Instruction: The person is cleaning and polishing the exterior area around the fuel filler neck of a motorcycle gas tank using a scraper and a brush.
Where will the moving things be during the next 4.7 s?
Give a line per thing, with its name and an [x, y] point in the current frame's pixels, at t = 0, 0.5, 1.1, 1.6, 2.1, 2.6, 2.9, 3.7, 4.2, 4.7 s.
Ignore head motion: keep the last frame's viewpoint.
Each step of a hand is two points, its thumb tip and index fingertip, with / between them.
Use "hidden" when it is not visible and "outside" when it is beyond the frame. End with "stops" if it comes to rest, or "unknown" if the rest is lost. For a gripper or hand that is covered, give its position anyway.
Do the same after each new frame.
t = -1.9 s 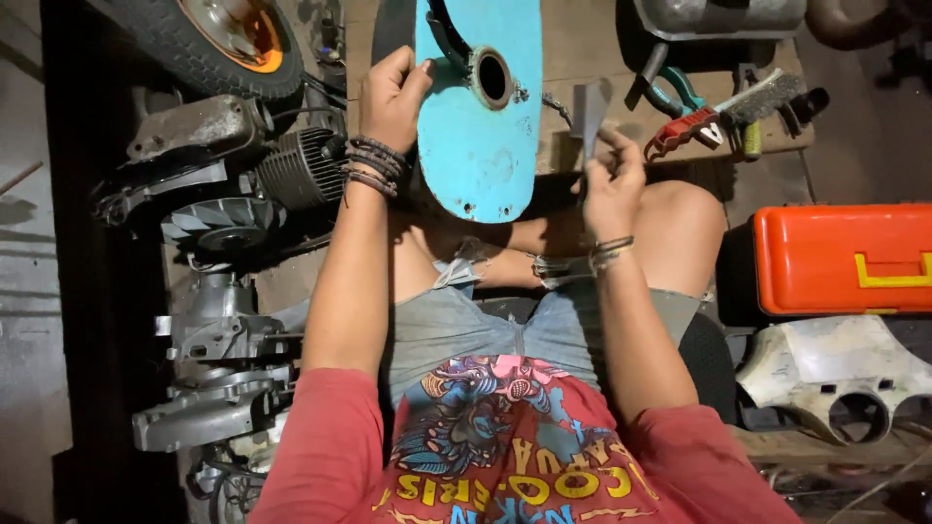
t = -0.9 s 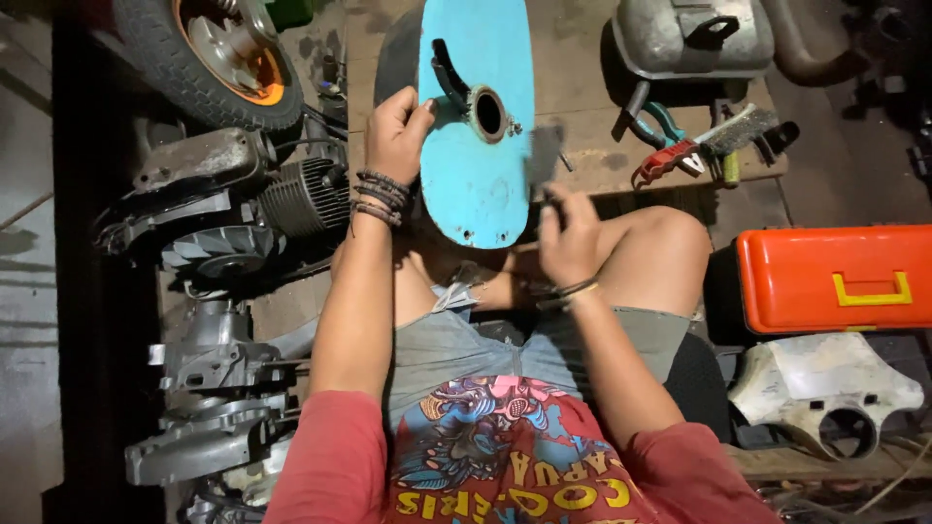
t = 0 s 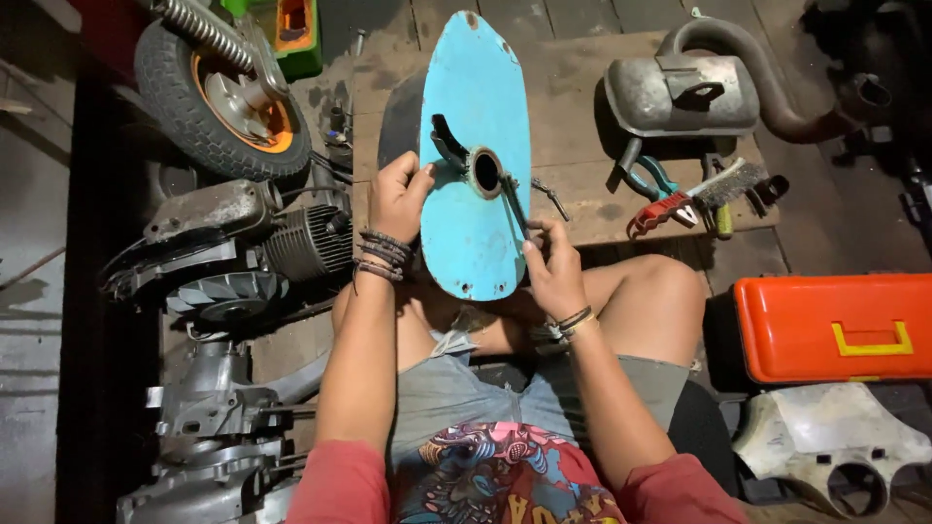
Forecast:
dark gray hand brush: [517, 213] [536, 215] [509, 225] [530, 214] [532, 198] [502, 217] [508, 206] [501, 198] [494, 183] [508, 146]
right hand: [526, 244]/[529, 224] [544, 242]/[546, 224] [527, 262]/[529, 241] [541, 245]/[544, 226] [542, 239]/[547, 210] [519, 252]/[517, 225] [528, 240]/[526, 216] [526, 223]/[521, 212] [521, 211]/[515, 205] [529, 177]/[528, 166]

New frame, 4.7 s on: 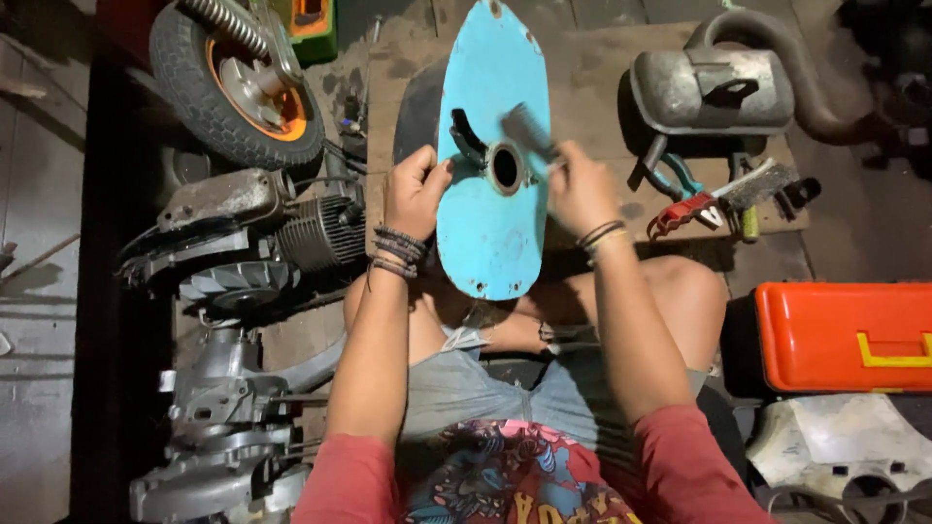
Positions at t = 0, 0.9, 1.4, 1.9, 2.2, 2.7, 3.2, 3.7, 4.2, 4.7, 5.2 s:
dark gray hand brush: [533, 135] [518, 148] [556, 145] [540, 150] [541, 144] [535, 133] [538, 140] [558, 186] [580, 185] [556, 182] [536, 176]
right hand: [554, 168]/[553, 157] [540, 181]/[537, 168] [574, 176]/[577, 163] [552, 188]/[551, 173] [561, 182]/[557, 165] [574, 167]/[562, 148] [563, 175]/[558, 159] [578, 215]/[577, 203] [591, 220]/[594, 205] [561, 217]/[581, 161] [541, 212]/[550, 154]

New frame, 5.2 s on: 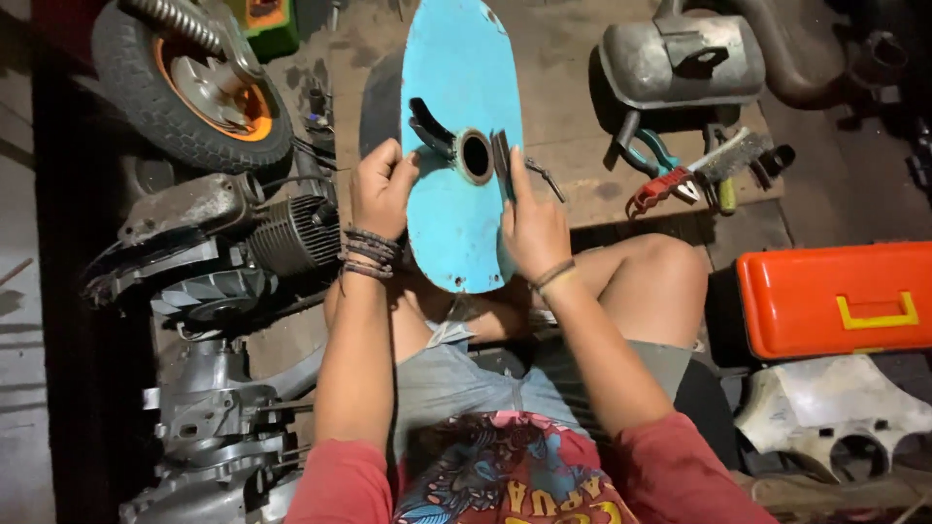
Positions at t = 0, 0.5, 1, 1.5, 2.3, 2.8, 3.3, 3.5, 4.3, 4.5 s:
dark gray hand brush: [504, 167] [531, 174] [505, 189] [503, 160] [507, 190] [507, 191] [509, 169] [506, 197] [510, 200] [506, 163]
right hand: [511, 204]/[516, 145] [539, 213]/[553, 149] [509, 223]/[516, 166] [508, 192]/[518, 139] [515, 216]/[523, 165] [516, 218]/[526, 171] [515, 198]/[528, 150] [514, 226]/[524, 178] [518, 232]/[527, 182] [513, 194]/[523, 144]

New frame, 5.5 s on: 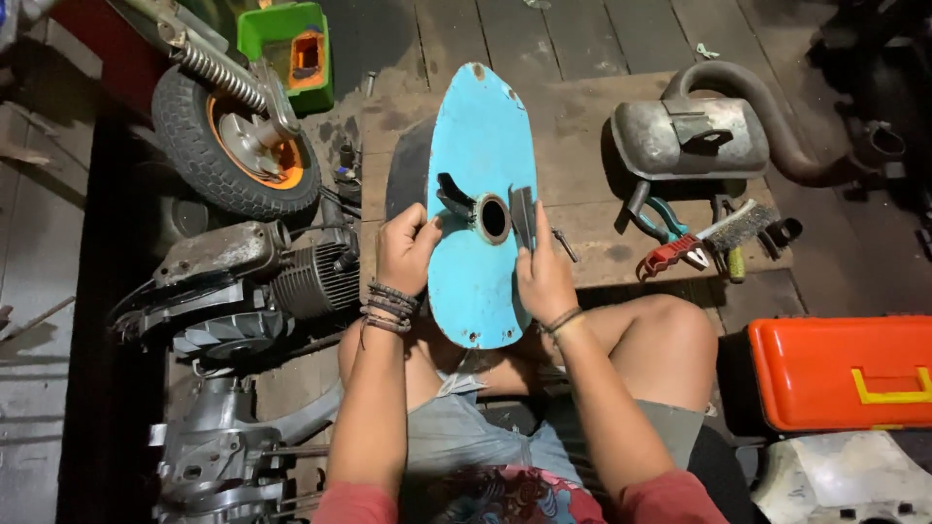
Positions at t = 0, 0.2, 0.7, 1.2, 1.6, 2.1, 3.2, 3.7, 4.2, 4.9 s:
dark gray hand brush: [523, 220] [527, 263] [526, 259] [524, 243] [522, 207] [526, 212] [527, 224] [526, 237] [527, 246] [533, 238]
right hand: [530, 248]/[541, 203] [534, 295]/[544, 248] [532, 288]/[544, 242] [527, 271]/[541, 219] [528, 236]/[543, 191] [533, 242]/[545, 197] [533, 253]/[545, 206] [533, 269]/[542, 219] [533, 275]/[546, 228] [535, 264]/[549, 215]

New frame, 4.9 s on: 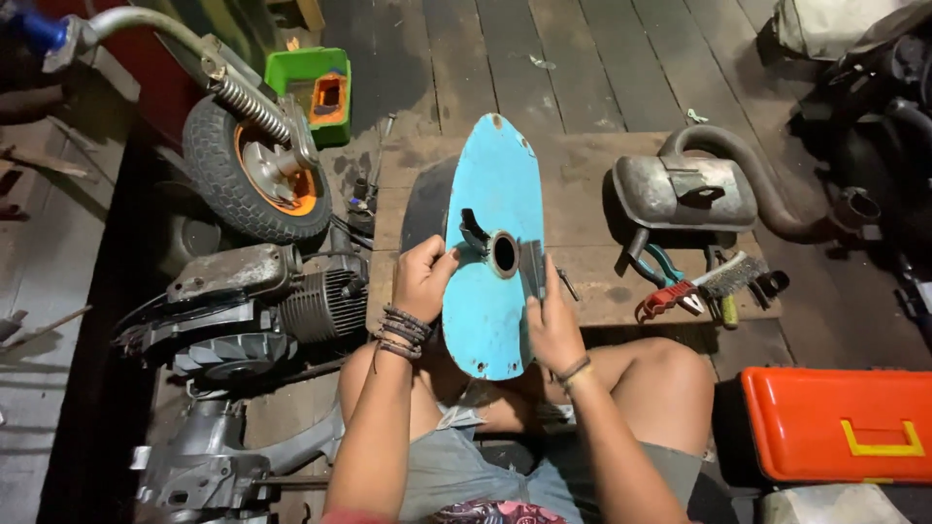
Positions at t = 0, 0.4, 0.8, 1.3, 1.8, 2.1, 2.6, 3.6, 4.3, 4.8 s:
dark gray hand brush: [533, 271] [530, 257] [528, 293] [538, 297] [551, 289] [522, 310] [574, 307] [498, 354] [488, 277] [542, 292]
right hand: [534, 296]/[550, 249] [532, 280]/[548, 241] [527, 324]/[545, 277] [537, 330]/[554, 283] [553, 321]/[564, 271] [534, 343]/[538, 291] [577, 334]/[593, 293] [514, 390]/[513, 336] [508, 314]/[504, 254] [548, 326]/[559, 275]

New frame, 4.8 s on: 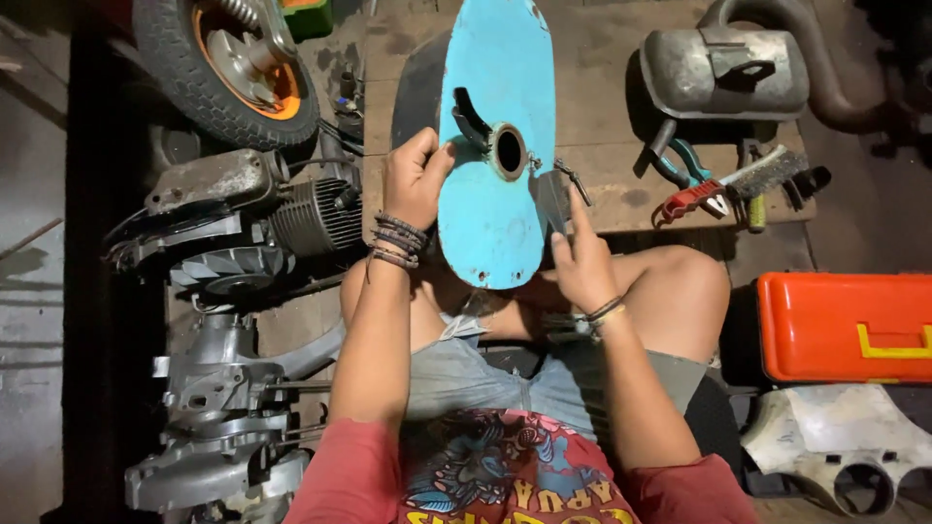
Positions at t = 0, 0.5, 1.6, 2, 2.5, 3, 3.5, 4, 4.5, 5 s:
dark gray hand brush: [552, 205] [551, 215] [530, 198] [559, 201] [576, 184] [538, 201] [517, 209] [513, 168] [548, 150] [553, 165]
right hand: [557, 242]/[571, 186] [550, 237]/[565, 188] [538, 235]/[549, 184] [559, 232]/[579, 191] [578, 221]/[597, 168] [542, 238]/[557, 182] [524, 248]/[533, 185] [524, 212]/[536, 148] [543, 204]/[567, 152] [550, 203]/[582, 146]

